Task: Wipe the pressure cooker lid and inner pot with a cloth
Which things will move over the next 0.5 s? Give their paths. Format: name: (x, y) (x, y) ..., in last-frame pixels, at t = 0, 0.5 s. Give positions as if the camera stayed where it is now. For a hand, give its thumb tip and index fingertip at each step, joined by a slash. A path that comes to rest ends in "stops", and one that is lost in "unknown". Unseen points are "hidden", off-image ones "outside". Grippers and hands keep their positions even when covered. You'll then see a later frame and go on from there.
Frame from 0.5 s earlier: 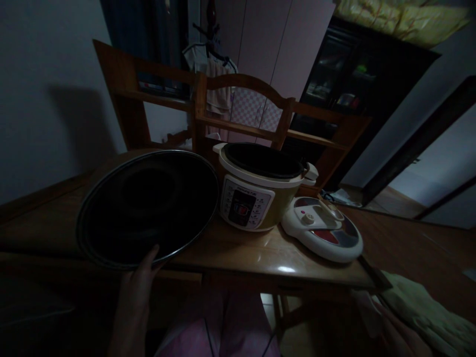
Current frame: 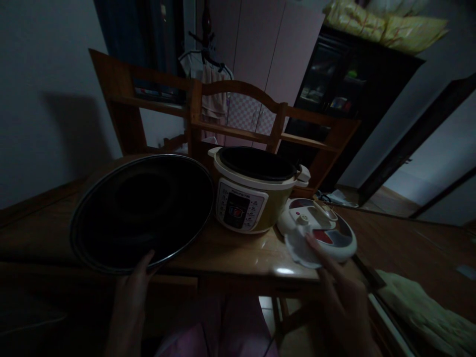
black inner pot: (143, 212) (153, 216)
white wiping cloth: (300, 248) (159, 251)
right hand: (322, 269)/(314, 240) (174, 262)/(161, 248)

